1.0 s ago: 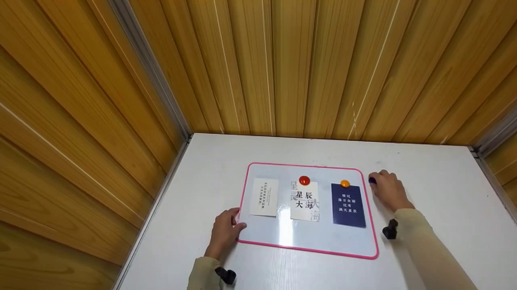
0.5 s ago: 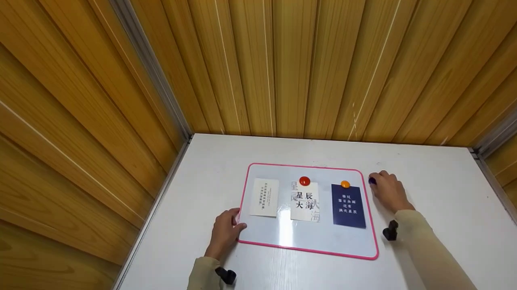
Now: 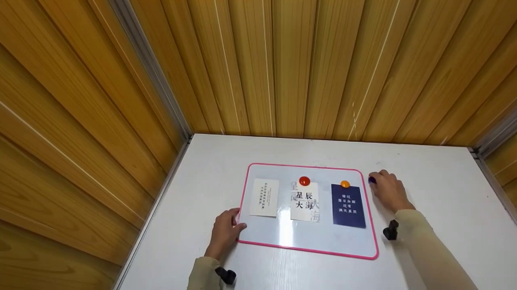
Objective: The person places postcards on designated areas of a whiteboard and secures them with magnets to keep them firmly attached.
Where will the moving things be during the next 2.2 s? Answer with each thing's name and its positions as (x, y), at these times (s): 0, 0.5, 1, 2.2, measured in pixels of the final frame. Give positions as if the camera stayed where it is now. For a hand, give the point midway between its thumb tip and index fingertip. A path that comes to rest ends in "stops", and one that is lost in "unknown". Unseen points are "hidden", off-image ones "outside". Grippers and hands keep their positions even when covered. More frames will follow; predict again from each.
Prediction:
dark blue round magnet: (372, 180) (370, 176) (361, 172) (329, 166)
right hand: (375, 182) (372, 178) (363, 174) (331, 168)

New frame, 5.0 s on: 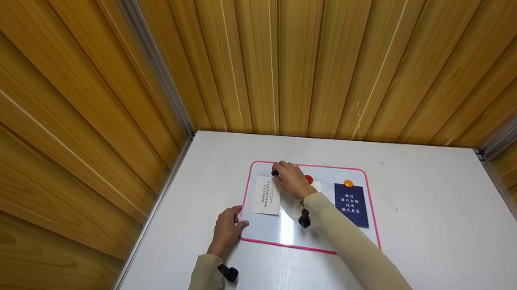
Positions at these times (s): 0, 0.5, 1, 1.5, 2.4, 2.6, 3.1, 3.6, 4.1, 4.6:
right hand: (277, 177) (274, 179) (273, 179) (272, 178) (273, 180) (273, 180) (272, 180) (273, 177) (281, 173) (297, 169)

